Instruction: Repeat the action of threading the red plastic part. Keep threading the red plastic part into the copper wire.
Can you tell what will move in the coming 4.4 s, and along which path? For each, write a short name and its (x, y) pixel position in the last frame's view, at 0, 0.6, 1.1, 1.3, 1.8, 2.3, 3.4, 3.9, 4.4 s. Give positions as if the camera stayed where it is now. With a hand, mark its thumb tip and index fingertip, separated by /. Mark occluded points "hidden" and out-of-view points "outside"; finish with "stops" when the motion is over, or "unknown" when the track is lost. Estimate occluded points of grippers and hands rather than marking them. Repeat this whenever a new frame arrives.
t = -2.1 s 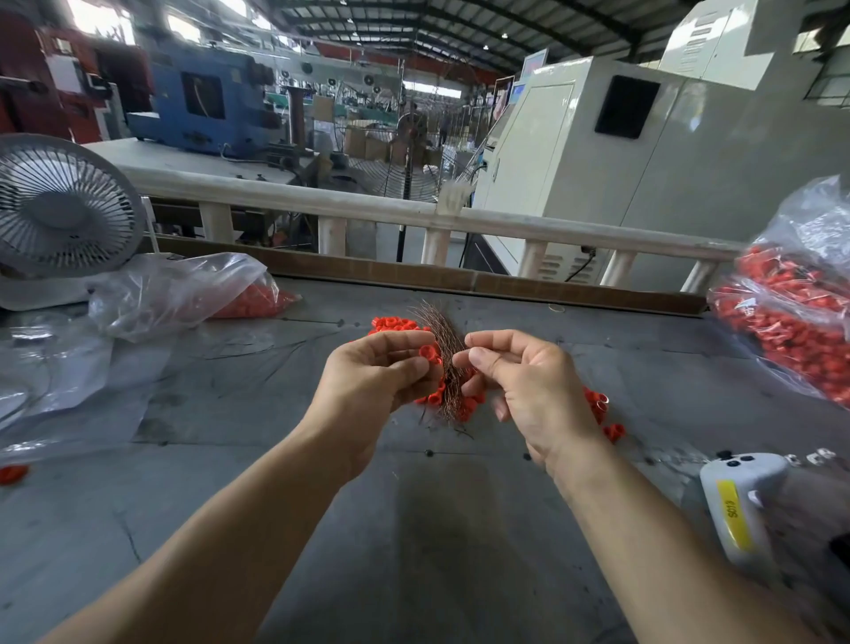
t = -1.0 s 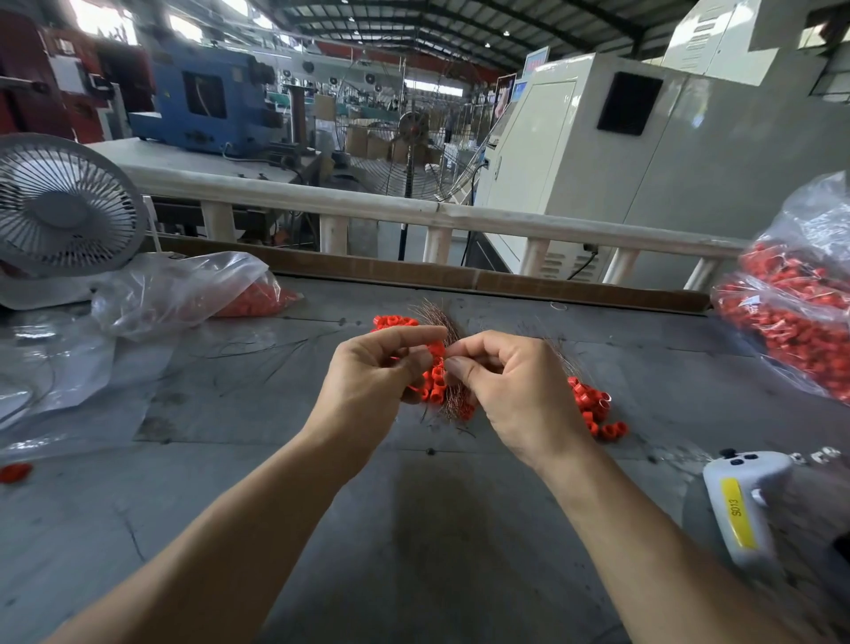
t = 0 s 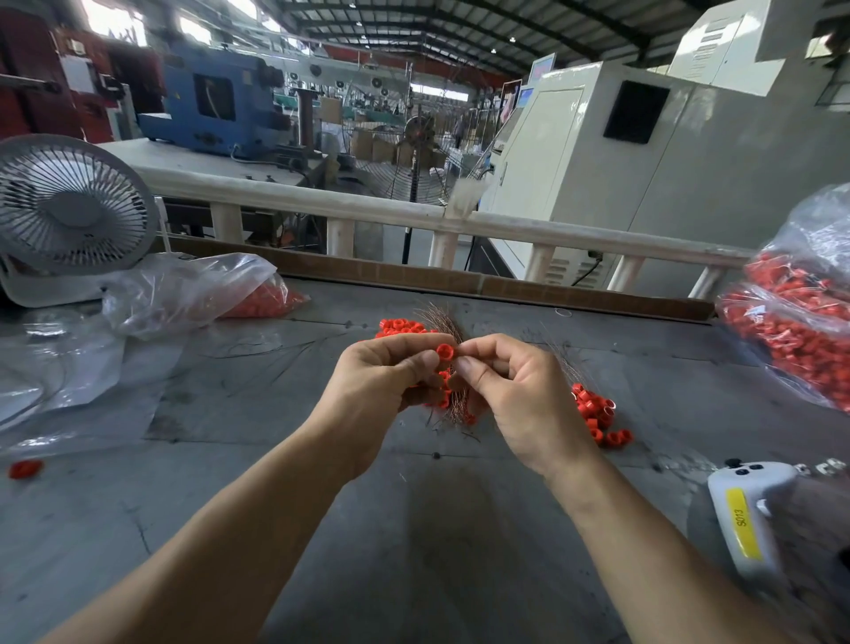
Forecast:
left hand: (433, 361)/(451, 347) (423, 349)/(437, 341) (420, 350)/(436, 344) (420, 350)/(436, 346) (422, 352)/(437, 347) (423, 352)/(438, 346) (436, 353)/(449, 347) stops
right hand: (459, 358)/(451, 354) (456, 358)/(450, 380) (513, 384)/(504, 380) (500, 376)/(504, 382) (506, 377)/(510, 378) (494, 376)/(511, 382) (457, 350)/(458, 344) (454, 353)/(451, 347) (441, 361)/(444, 346)

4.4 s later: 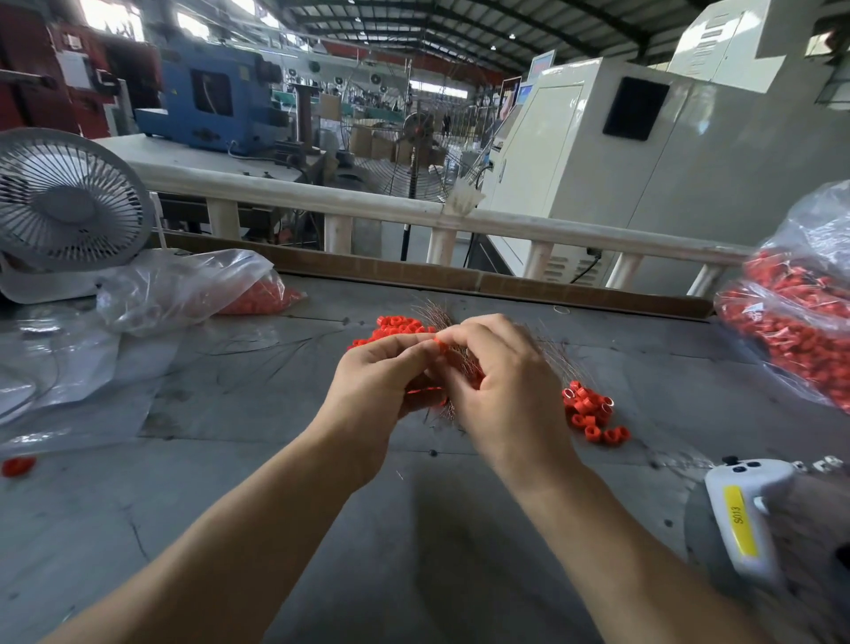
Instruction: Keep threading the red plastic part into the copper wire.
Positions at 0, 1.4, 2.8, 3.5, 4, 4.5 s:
red plastic cap: (440, 344) (437, 354) (518, 354) hidden hidden hidden
thin copper wire: hidden (406, 305) (492, 316) hidden hidden hidden
left hand: (434, 349)/(446, 347) (423, 338)/(429, 351) (418, 352)/(428, 371) (423, 367)/(425, 387) (445, 390)/(451, 393) (469, 421)/(482, 408)
right hand: (438, 358)/(441, 342) (430, 362)/(436, 347) (512, 355)/(517, 349) (560, 378)/(556, 386) (478, 371)/(481, 370) (528, 325)/(525, 333)

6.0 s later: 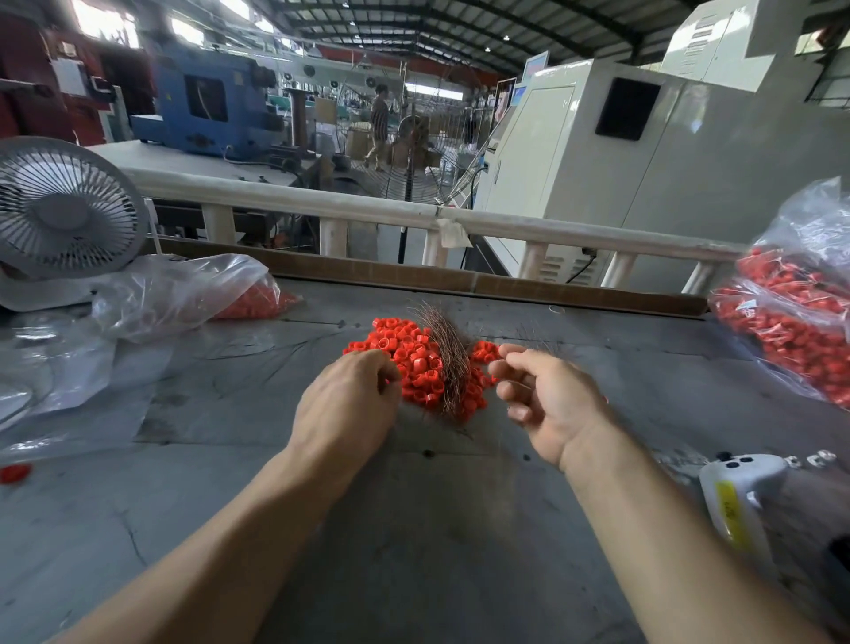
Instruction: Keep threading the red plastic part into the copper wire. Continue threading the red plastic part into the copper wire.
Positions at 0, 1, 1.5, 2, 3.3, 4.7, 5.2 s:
red plastic cap: hidden hidden (388, 367) (428, 356) (429, 350) (430, 350) (437, 351)
thin copper wire: (491, 359) (464, 371) (456, 371) (440, 361) stops
left hand: (392, 380)/(397, 377) (391, 376)/(391, 353) (396, 366)/(394, 357) (429, 370)/(434, 346) (432, 364)/(431, 346) (428, 361)/(425, 348) (426, 357)/(432, 347)
right hand: (506, 361)/(498, 353) (470, 377)/(462, 367) (465, 378)/(457, 370) (447, 362)/(439, 360) (447, 357)/(440, 356) (444, 359)/(435, 361) (447, 360)/(441, 367)

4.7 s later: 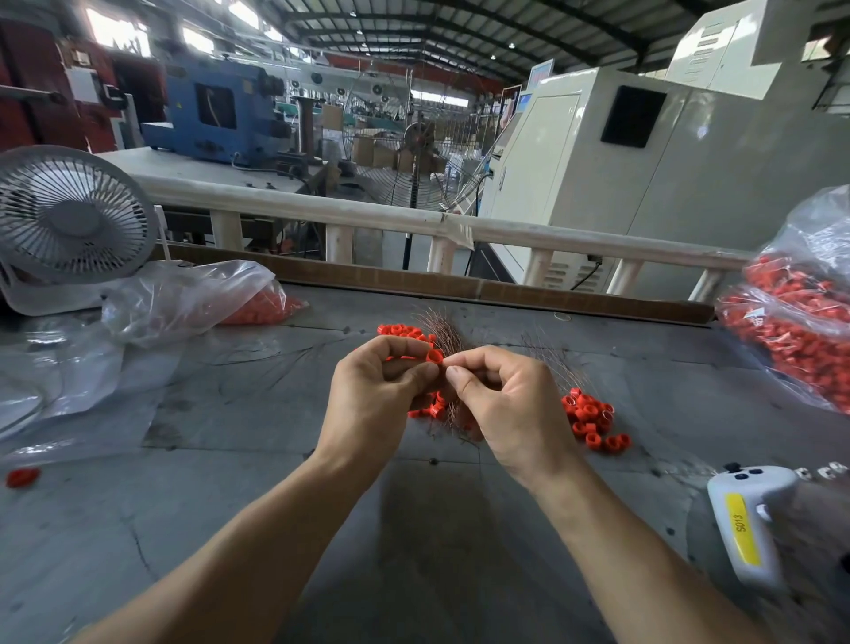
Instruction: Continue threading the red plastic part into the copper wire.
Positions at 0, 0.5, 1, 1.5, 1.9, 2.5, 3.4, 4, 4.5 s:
right hand: (449, 367)/(441, 368) (452, 368)/(446, 374) (455, 362)/(450, 371) (459, 358)/(453, 368) (460, 361)/(447, 366) (457, 375)/(447, 373) (484, 403)/(485, 406) (485, 375)/(493, 378) (469, 358)/(464, 356)

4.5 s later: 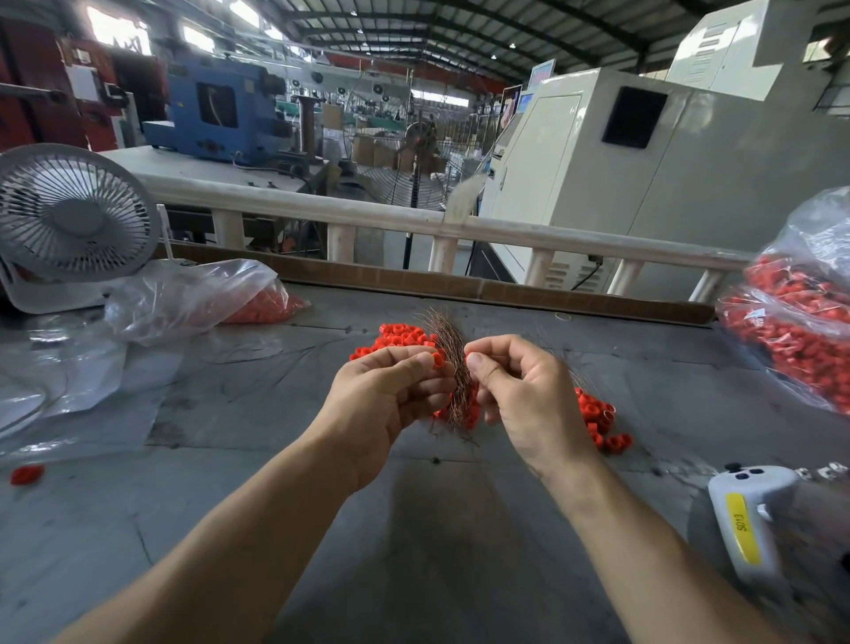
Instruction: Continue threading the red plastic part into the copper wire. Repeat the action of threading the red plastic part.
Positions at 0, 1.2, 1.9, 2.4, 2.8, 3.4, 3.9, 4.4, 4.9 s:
right hand: (471, 357)/(466, 356) (449, 362)/(446, 352) (452, 362)/(450, 359) (436, 374)/(439, 353) (447, 373)/(447, 364) (444, 364)/(445, 355) (442, 371)/(433, 351) (436, 372)/(433, 365) (436, 379)/(428, 357)

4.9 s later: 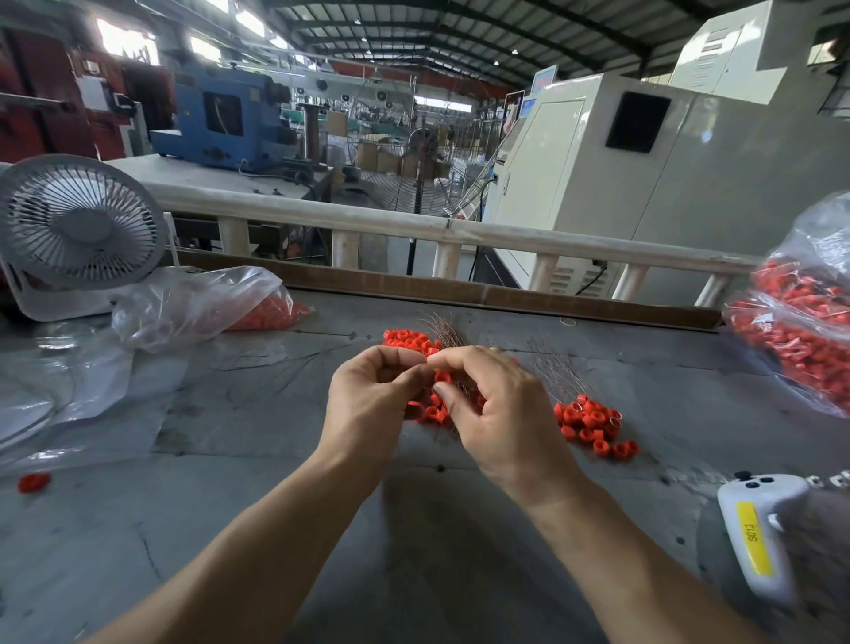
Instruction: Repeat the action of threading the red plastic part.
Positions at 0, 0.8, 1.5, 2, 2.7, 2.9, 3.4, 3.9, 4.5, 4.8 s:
red plastic cap: hidden hidden hidden hidden (416, 369) (418, 366) (430, 353) (433, 351) (435, 351) (444, 354)
thin copper wire: hidden hidden hidden hidden (559, 306) (549, 326) (465, 362) (466, 358) (451, 356) (454, 360)
left hand: (429, 369)/(424, 367) (420, 391)/(425, 383) (409, 396)/(409, 376) (414, 396)/(407, 391) (406, 384)/(416, 365) (410, 381)/(413, 359) (419, 361)/(433, 348) (427, 368)/(436, 343) (433, 364)/(437, 344) (438, 368)/(447, 350)
right hand: (440, 386)/(433, 364) (588, 397)/(590, 396) (498, 394)/(481, 370) (465, 396)/(463, 389) (567, 312)/(565, 306) (554, 332)/(549, 311) (477, 362)/(465, 348) (477, 357)/(461, 347) (458, 357)/(454, 363) (459, 360)/(456, 366)

